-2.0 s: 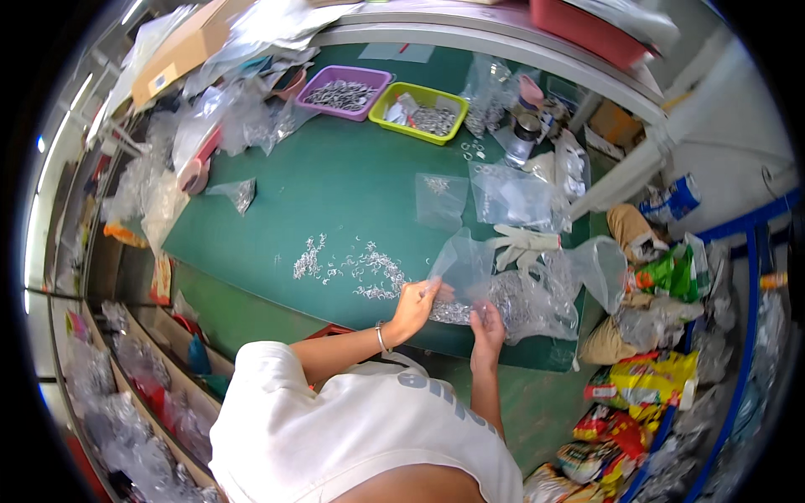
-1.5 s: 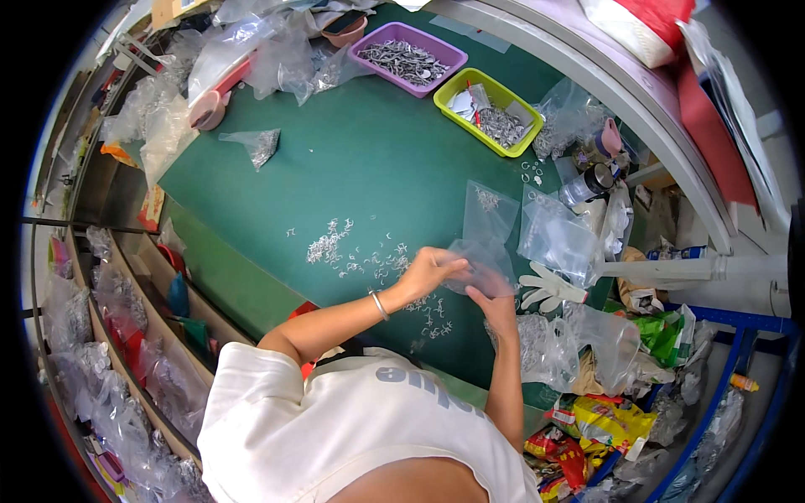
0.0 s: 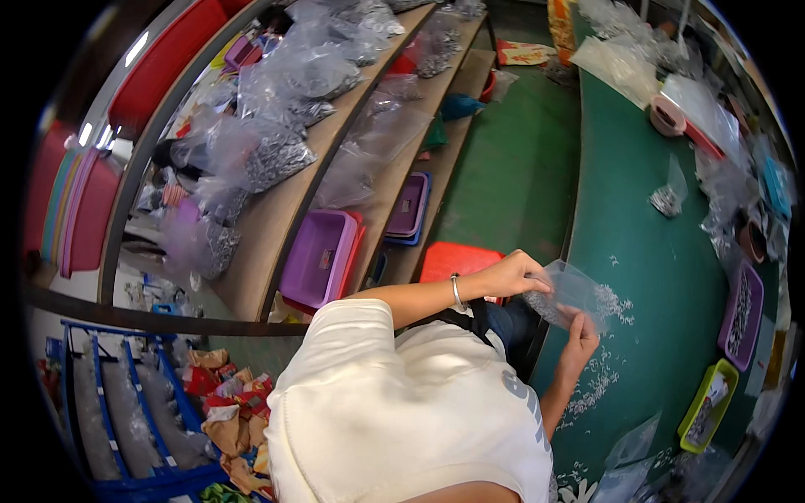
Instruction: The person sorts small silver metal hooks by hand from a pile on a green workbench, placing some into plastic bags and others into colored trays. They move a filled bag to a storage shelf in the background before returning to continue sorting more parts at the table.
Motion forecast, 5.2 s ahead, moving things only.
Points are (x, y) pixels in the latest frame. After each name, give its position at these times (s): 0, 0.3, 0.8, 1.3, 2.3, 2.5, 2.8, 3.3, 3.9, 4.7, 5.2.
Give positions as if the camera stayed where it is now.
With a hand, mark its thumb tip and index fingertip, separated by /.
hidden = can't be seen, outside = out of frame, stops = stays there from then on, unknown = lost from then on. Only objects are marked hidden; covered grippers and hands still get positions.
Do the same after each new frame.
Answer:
clear plastic bag filled with silver hooks: (566, 297) (528, 252) (432, 116) (227, 204) (209, 206) (209, 206) hidden hidden hidden hidden hidden
pile of small silver hooks: (594, 377) (594, 377) (594, 377) (594, 377) (594, 377) (594, 377) (594, 377) (594, 377) (594, 377) (597, 385) (611, 365)
left hand: (546, 291)/(550, 287) (512, 240)/(515, 239) (405, 115)/(417, 122) (222, 185)/(228, 184) (251, 180)/(246, 183) (246, 183)/(240, 188) (386, 148)/(370, 132) (579, 292)/(599, 282) (583, 307)/(599, 310) (577, 317)/(593, 321) (580, 311)/(597, 315)
right hand: (579, 314)/(565, 309) (551, 266)/(541, 265) (550, 239)/(547, 239) (552, 263)/(550, 264) (558, 269)/(555, 269) (553, 267)/(550, 268) (555, 273)/(553, 270) (577, 368)/(591, 370) (561, 368)/(578, 382) (579, 373)/(591, 393) (594, 343)/(609, 365)

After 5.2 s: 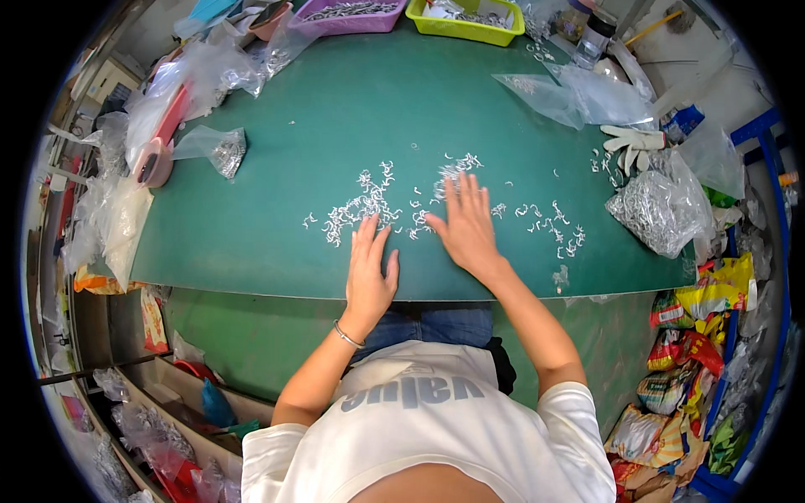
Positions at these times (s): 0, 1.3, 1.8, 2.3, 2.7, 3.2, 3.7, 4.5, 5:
pile of small silver hooks: (455, 179) (420, 197) stops
left hand: (392, 253)/(389, 227) (473, 233)/(489, 202) (465, 202)/(486, 180) (519, 215)/(527, 211) (499, 204)/(506, 185) (406, 101)/(400, 78) (401, 98)/(392, 76) (414, 95)/(408, 77) (410, 98)/(400, 80)
right hand: (431, 215)/(453, 178) (519, 264)/(534, 236) (536, 292)/(545, 263) (576, 290)/(595, 265) (583, 160)/(598, 139) (526, 19)/(538, 25) outside outside outside

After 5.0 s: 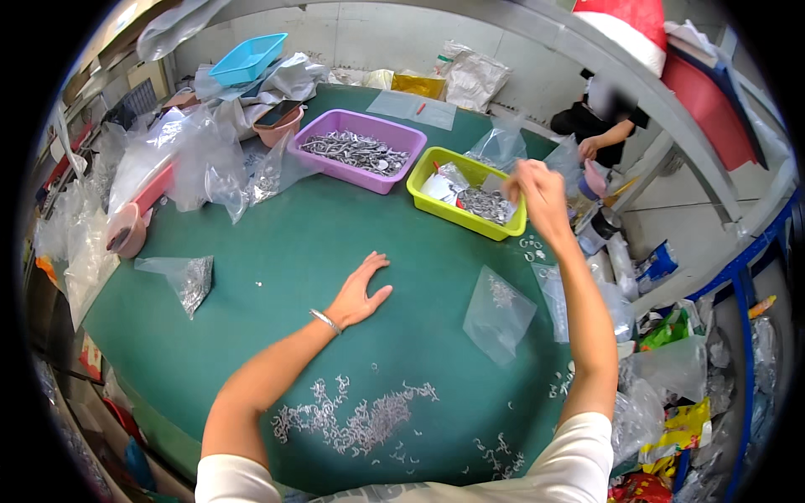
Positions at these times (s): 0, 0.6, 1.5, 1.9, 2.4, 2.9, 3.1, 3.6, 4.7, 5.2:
left hand: (388, 288)/(385, 261) (499, 227)/(497, 189) (475, 430)/(487, 423) (441, 440)/(453, 430) (431, 493)/(447, 497) (428, 497)/(445, 501) outside (462, 487)/(471, 479) (468, 455)/(468, 450) (484, 436)/(488, 430)

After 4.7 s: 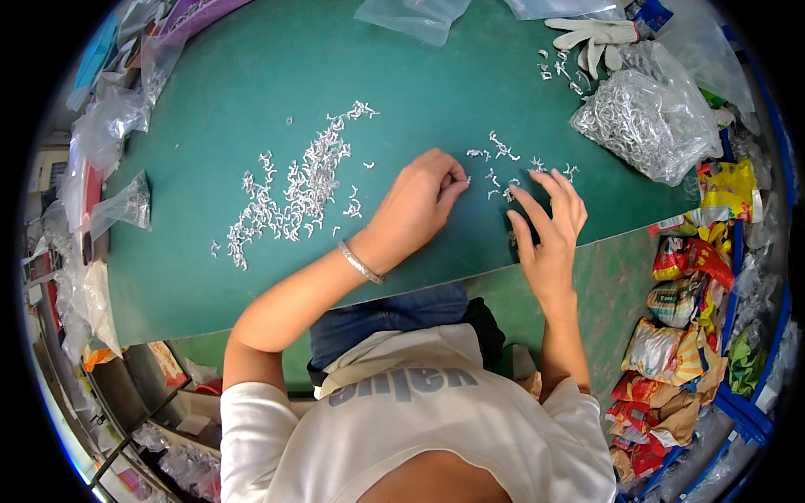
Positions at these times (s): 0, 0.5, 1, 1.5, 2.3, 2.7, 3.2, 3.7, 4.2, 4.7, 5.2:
left hand: (462, 184)/(459, 177) (474, 151)/(474, 141) (463, 129)/(457, 129) (463, 130)/(471, 120) (477, 134)/(485, 123) (469, 135)/(481, 141) (395, 6)/(408, 0) (473, 141)/(495, 155) (444, 150)/(444, 132) (468, 154)/(472, 137) (495, 186)/(503, 189)
right hand: (504, 217)/(506, 196) (511, 183)/(517, 157) (523, 179)/(525, 158) (489, 169)/(501, 148) (529, 184)/(532, 167) (554, 181)/(557, 163) (544, 168)/(547, 166) (486, 178)/(490, 170) (553, 189)/(562, 170) (549, 172)/(553, 154) (529, 158)/(532, 147)

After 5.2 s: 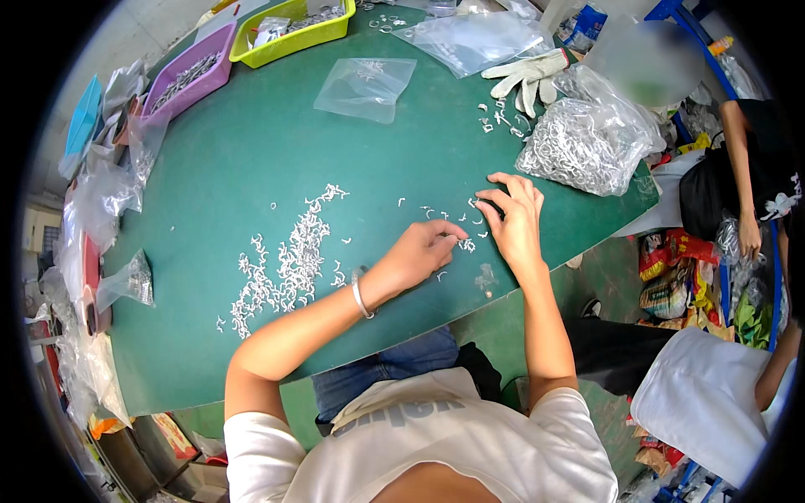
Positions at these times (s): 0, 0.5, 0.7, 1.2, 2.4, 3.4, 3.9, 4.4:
handful of silver hooks: hidden hidden hidden (420, 238) hidden hidden (448, 270) (443, 282)
left hand: (457, 241)/(465, 242) (458, 242)/(471, 240) (456, 234)/(468, 235) (435, 207)/(452, 212) (444, 249)/(432, 246) (417, 233)/(417, 235) (457, 251)/(472, 253) (453, 264)/(469, 261)
right hand: (484, 208)/(485, 198) (484, 210)/(486, 203) (483, 208)/(482, 203) (464, 213)/(468, 206) (513, 221)/(515, 212) (505, 230)/(510, 225) (501, 223)/(504, 213) (509, 221)/(510, 213)

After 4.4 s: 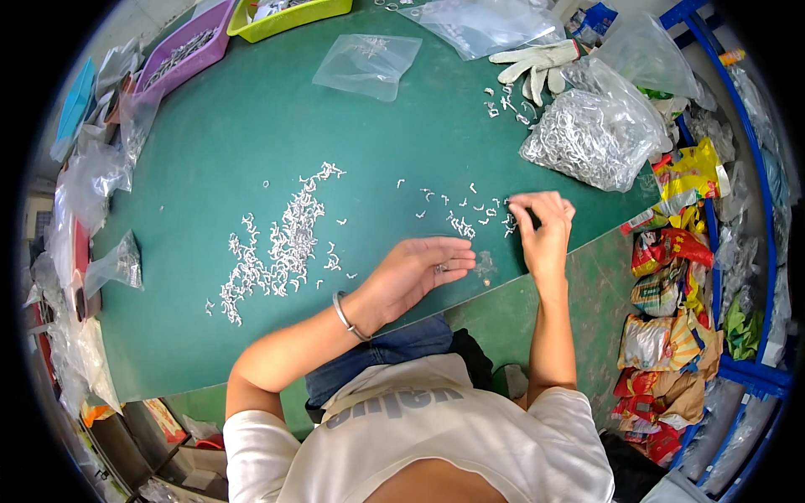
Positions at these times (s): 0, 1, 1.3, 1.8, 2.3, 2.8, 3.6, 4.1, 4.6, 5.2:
handful of silver hooks: (441, 267) (435, 284) (432, 289) hidden hidden hidden hidden hidden (402, 249) (361, 78)
left hand: (453, 249)/(469, 246) (448, 251)/(462, 258) (445, 259)/(462, 269) (430, 230)/(427, 216) (446, 263)/(443, 252) (436, 209)/(435, 199) (409, 199)/(407, 194) (391, 185)/(390, 180) (392, 219)/(423, 219) (348, 62)/(359, 54)
right hand: (511, 208)/(513, 199) (481, 212)/(485, 206) (470, 244)/(469, 233) (477, 228)/(473, 218) (488, 229)/(487, 222) (504, 226)/(508, 223) (483, 220)/(482, 201) (438, 199)/(436, 191) (423, 224)/(422, 215) (393, 67)/(397, 55)

